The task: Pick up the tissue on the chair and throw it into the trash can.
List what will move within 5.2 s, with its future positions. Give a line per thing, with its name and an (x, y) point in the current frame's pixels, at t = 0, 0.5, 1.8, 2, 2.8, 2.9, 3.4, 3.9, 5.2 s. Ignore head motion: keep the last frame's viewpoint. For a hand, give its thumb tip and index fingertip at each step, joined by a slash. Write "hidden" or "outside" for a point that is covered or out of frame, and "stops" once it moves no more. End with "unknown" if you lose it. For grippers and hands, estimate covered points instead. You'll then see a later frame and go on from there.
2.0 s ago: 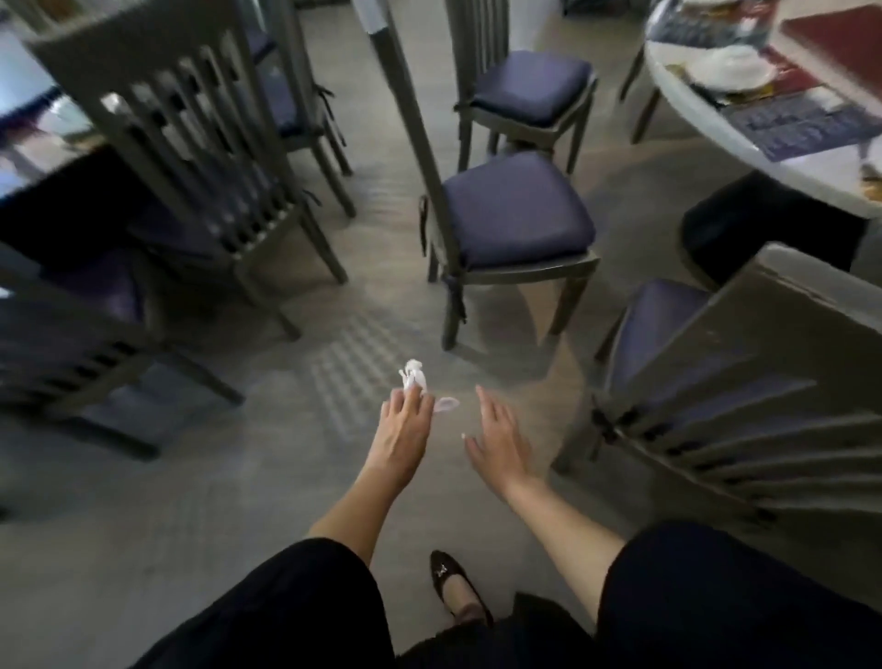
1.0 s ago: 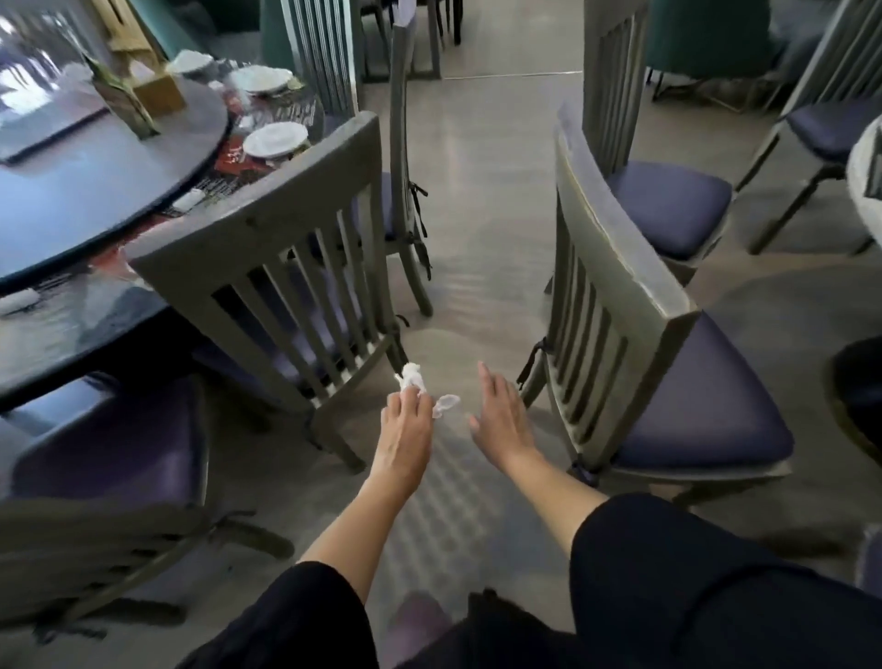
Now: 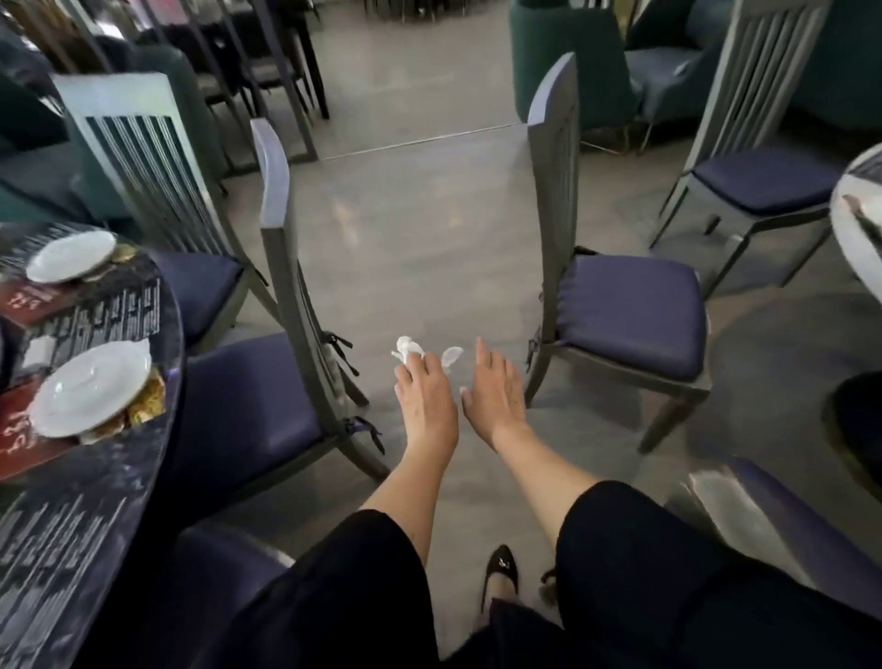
crumpled white tissue: (411, 350) (421, 254) (466, 117) (507, 115) (578, 227) (578, 241) (576, 253) hidden hidden
left hand: (428, 382)/(430, 364) (431, 277)/(434, 270) (459, 136)/(466, 139) (497, 132)/(503, 134) (557, 235)/(566, 233) (561, 246)/(570, 246) (567, 251)/(584, 251) (579, 155)/(594, 142) (702, 27)/(716, 9)
right hand: (467, 382)/(487, 333) (473, 265)/(495, 256) (482, 136)/(491, 135) (515, 136)/(529, 136) (547, 246)/(561, 252) (545, 258)/(558, 264) (550, 261)/(559, 266) (580, 164)/(602, 168) (709, 36)/(737, 27)

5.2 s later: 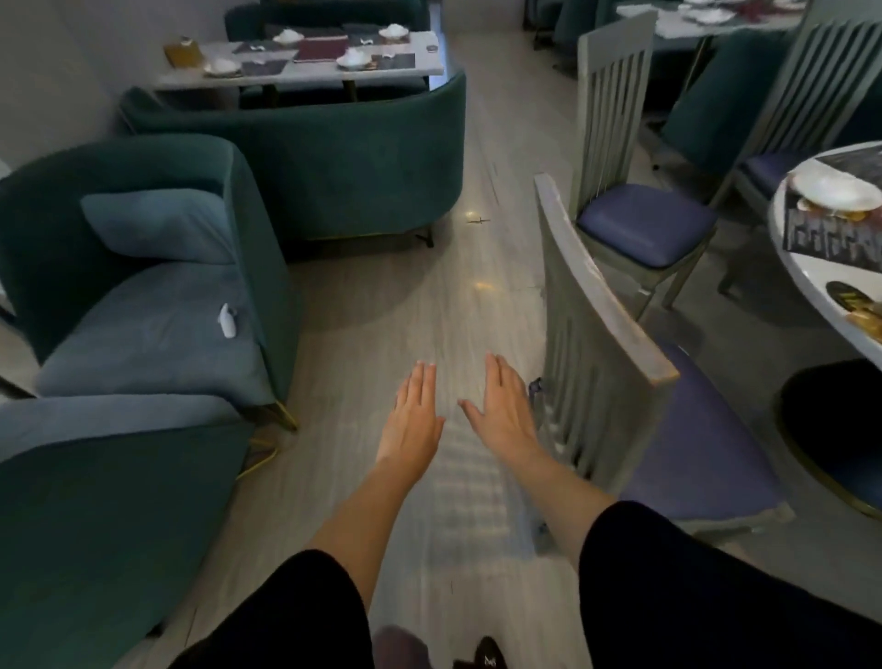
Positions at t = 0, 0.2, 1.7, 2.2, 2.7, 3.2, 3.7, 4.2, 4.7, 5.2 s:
left hand: (442, 407)/(424, 358) (422, 328)/(410, 282) (530, 89)/(539, 63) (584, 62)/(597, 39) (655, 56)/(675, 35) (732, 65)/(756, 45) (809, 71)/(838, 50) (875, 87)/outside outside outside
right hand: (462, 399)/(495, 353) (434, 323)/(464, 285) (536, 97)/(560, 82) (593, 68)/(616, 58) (663, 63)/(686, 55) (730, 73)/(756, 64) (804, 77)/(833, 71) (875, 88)/outside outside outside

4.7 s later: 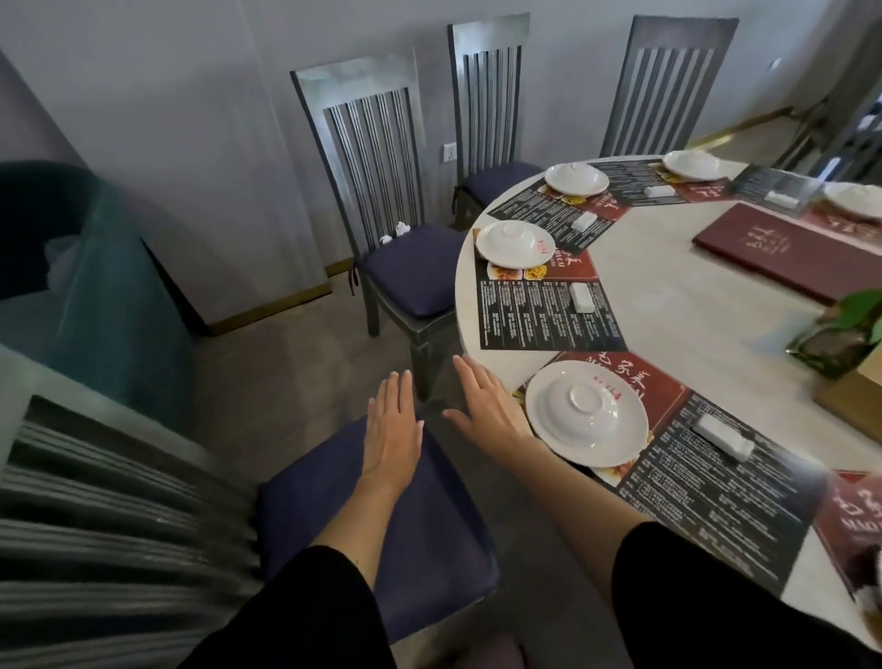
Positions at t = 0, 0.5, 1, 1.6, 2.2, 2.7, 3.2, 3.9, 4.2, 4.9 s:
left hand: (419, 417)/(399, 369) (419, 357)/(402, 308) (415, 256)/(406, 220) (412, 229)/(407, 201) (374, 220)/(394, 198) (385, 229)/(399, 227) (379, 242)/(391, 238) (396, 230)/(404, 230) (386, 239)/(395, 237) (378, 228)/(389, 227)
right hand: (444, 406)/(460, 349) (435, 349)/(446, 295) (423, 253)/(431, 219) (424, 233)/(432, 207) (406, 223)/(417, 204) (408, 248)/(420, 233) (407, 255)/(420, 241) (408, 257)/(420, 243) (411, 256)/(420, 242) (413, 251)/(420, 240)

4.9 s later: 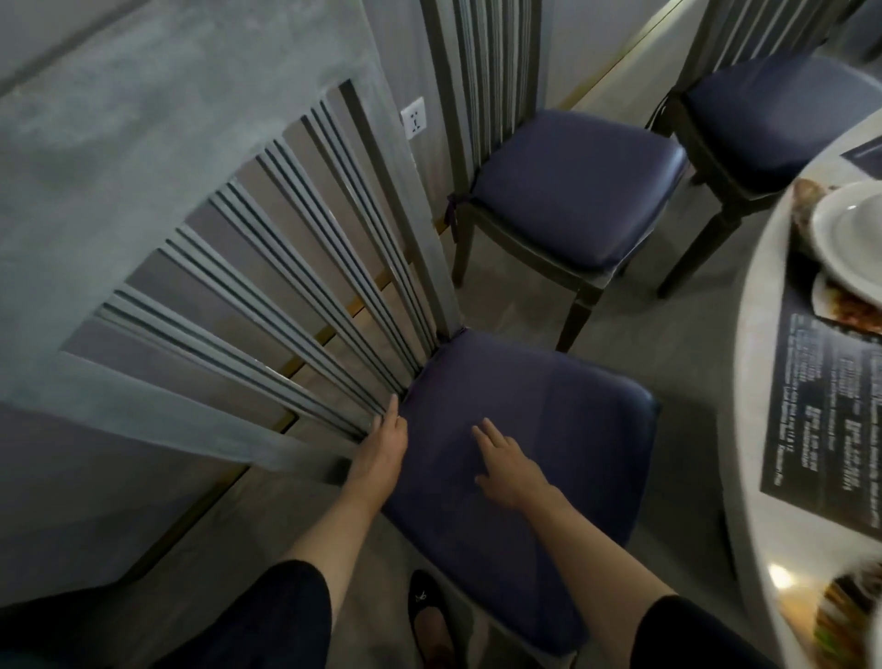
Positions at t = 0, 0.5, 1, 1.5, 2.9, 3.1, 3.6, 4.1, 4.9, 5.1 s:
small white tissue wads: hidden hidden (436, 426) (564, 464) hidden hidden hidden hidden hidden hidden
left hand: (382, 441)/(401, 420) (384, 428)/(394, 423) (423, 428)/(434, 425) (514, 473)/(555, 473) unknown
right hand: (482, 478)/(477, 425) (468, 493)/(457, 426) (488, 456)/(503, 389) (554, 580)/(649, 531) unknown

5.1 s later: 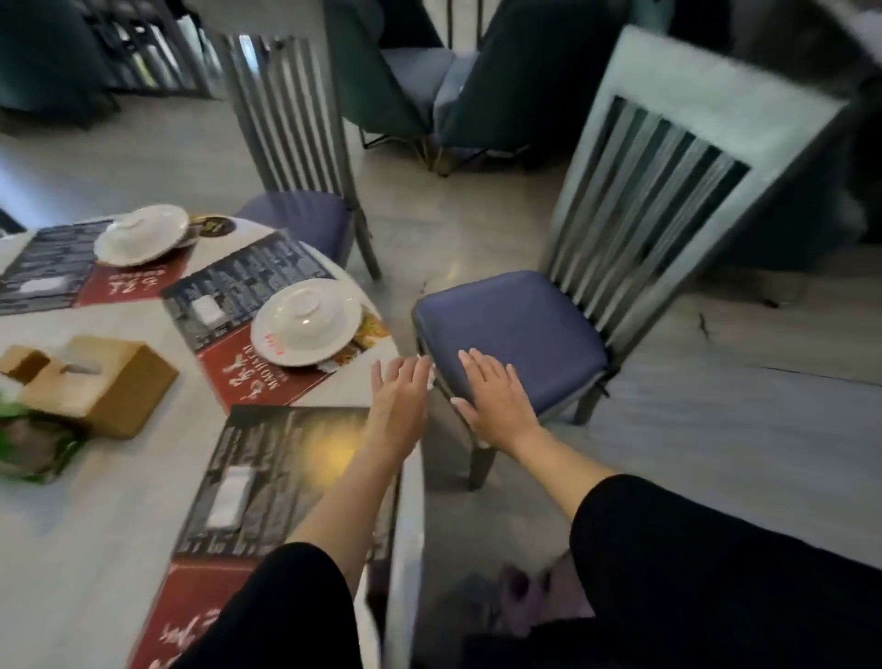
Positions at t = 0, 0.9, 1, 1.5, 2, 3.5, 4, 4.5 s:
small white tissue wads: (430, 377) (761, 294) (774, 264) hidden hidden (373, 55) (272, 66) (174, 83)
left hand: (413, 396)/(421, 366) (730, 306)/(756, 289) (742, 284)/(766, 266) (742, 220)/(749, 203) (660, 183)/(655, 170) (375, 57)/(367, 50) (277, 69)/(268, 62) (184, 87)/(173, 81)
right hand: (454, 396)/(465, 349) (762, 315)/(787, 287) (777, 295)/(803, 266) (791, 206)/(794, 176) (699, 168)/(688, 152) (386, 47)/(375, 35) (287, 55)/(274, 47) (181, 73)/(161, 71)

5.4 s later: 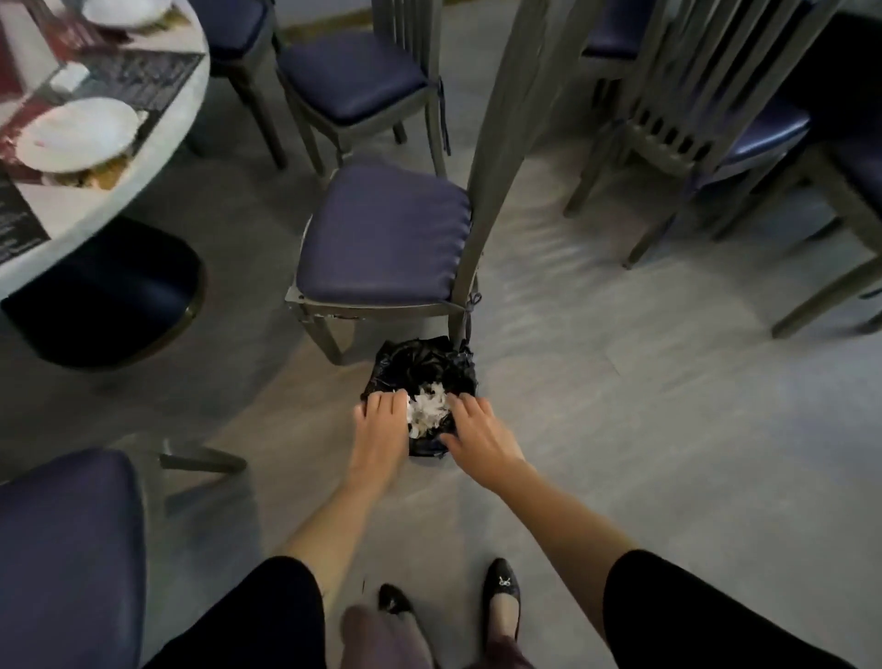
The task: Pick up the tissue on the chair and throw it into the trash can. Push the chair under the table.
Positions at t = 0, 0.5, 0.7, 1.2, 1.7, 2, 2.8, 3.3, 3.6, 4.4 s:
grey slat-back chair with purple cushion: (80, 552) (80, 552) (80, 552) (80, 552) (80, 552) (80, 552) (80, 552) outside (25, 642) (51, 555)
left hand: (391, 434)/(401, 410) (409, 430)/(409, 411) (410, 431)/(407, 413) (408, 426)/(390, 401) (330, 482)/(306, 450) outside/(233, 642) unknown
right hand: (443, 431)/(451, 392) (436, 444)/(434, 423) (434, 453)/(434, 441) (428, 446)/(432, 433) (371, 479)/(374, 456) (304, 638)/(299, 592) unknown

